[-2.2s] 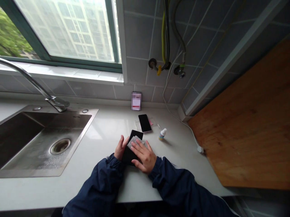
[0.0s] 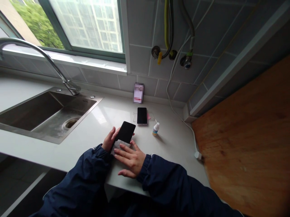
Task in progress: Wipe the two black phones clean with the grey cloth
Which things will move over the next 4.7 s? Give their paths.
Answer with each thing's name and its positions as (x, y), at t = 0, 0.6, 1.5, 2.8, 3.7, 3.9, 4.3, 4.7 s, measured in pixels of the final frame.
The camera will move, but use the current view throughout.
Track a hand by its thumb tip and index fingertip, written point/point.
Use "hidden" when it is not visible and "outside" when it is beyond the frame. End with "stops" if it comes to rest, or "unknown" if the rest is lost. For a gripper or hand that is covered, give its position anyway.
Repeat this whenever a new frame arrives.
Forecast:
grey cloth: (121, 148) (125, 141) (124, 143) (126, 141) (128, 138) (128, 138) (128, 139) (132, 133)
right hand: (118, 172)/(116, 154) (124, 159)/(120, 147) (120, 167)/(118, 150) (124, 159)/(122, 144) (126, 155)/(123, 141) (125, 156)/(123, 142) (123, 157)/(122, 143) (127, 151)/(127, 138)

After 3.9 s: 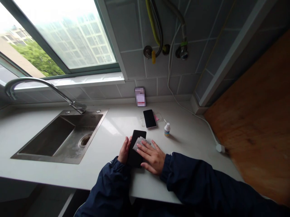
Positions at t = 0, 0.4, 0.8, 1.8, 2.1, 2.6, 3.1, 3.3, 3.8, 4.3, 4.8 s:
black smartphone: (136, 148) (137, 148) (138, 148) (138, 149) (138, 148) (138, 149) (138, 149) (138, 149) (138, 149) (138, 153) (137, 155)
grey cloth: (141, 145) (141, 146) (144, 139) (141, 149) (141, 149) (143, 141) (141, 146) (141, 148) (142, 144) (143, 142) (138, 151)
left hand: (128, 136)/(137, 135) (128, 136)/(137, 135) (129, 137)/(137, 135) (131, 136)/(139, 136) (132, 136)/(140, 135) (132, 136)/(140, 135) (132, 136)/(140, 136) (132, 137)/(140, 136) (131, 136)/(140, 134) (124, 137)/(142, 137) (127, 138)/(143, 140)
right hand: (142, 164)/(137, 150) (141, 166)/(136, 151) (143, 159)/(139, 145) (141, 167)/(136, 154) (141, 169)/(136, 154) (144, 158)/(139, 147) (143, 164)/(136, 152) (143, 168)/(136, 156) (142, 166)/(137, 150) (143, 160)/(138, 149) (140, 176)/(134, 158)

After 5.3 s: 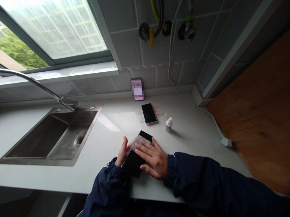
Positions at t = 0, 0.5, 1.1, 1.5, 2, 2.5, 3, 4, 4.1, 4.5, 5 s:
grey cloth: (140, 145) (135, 160) (139, 147) (139, 146) (140, 146) (140, 145) (140, 144) (143, 137) (142, 140) (144, 137) (136, 155)
left hand: (128, 136)/(142, 135) (130, 137)/(143, 137) (130, 136)/(142, 136) (130, 136)/(143, 136) (129, 136)/(142, 135) (128, 136)/(143, 135) (126, 136)/(143, 135) (123, 138)/(140, 134) (123, 138)/(140, 134) (123, 137)/(140, 132) (121, 136)/(140, 132)
right hand: (141, 168)/(135, 151) (141, 192)/(131, 168) (140, 171)/(134, 155) (140, 170)/(134, 153) unknown

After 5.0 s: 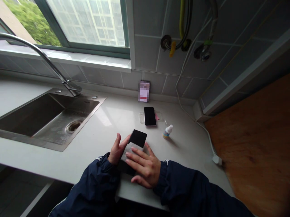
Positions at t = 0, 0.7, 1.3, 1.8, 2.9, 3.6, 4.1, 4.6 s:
grey cloth: (131, 154) (135, 148) (131, 154) (138, 141) (132, 159) (139, 144) (139, 142) (136, 147)
left hand: (120, 132)/(139, 133) (123, 133)/(138, 132) (122, 133)/(139, 133) (125, 134)/(136, 133) (124, 133)/(137, 132) (124, 134)/(136, 132) (125, 135)/(135, 133) (126, 135)/(136, 133)
right hand: (131, 182)/(127, 160) (132, 177)/(129, 155) (131, 185)/(127, 159) (136, 164)/(133, 146) (133, 185)/(127, 166) (140, 162)/(134, 151) (139, 160)/(134, 151) (135, 168)/(129, 154)

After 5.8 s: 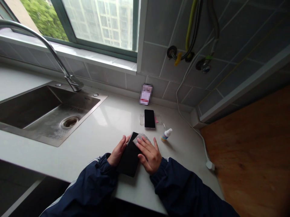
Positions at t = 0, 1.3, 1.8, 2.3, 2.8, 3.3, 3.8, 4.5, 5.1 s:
black smartphone: (131, 154) hidden hidden hidden (128, 125) (135, 121) (141, 118) stops
grey cloth: (141, 141) (139, 144) (141, 141) (144, 145) (143, 150) (143, 150) (143, 151) (141, 150) (140, 149)
right hand: (139, 155)/(136, 144) (142, 155)/(136, 146) (145, 149)/(142, 149) (151, 143)/(149, 143) (150, 144)/(148, 146) (148, 145)/(147, 147) (148, 145)/(146, 146) (145, 145)/(143, 147) (144, 144)/(142, 146)

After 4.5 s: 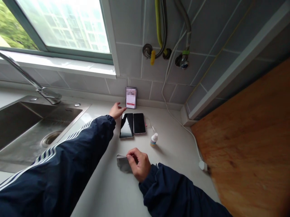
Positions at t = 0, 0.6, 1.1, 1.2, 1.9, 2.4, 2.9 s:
left hand: (126, 108)/(120, 103) (131, 105)/(124, 101) stops

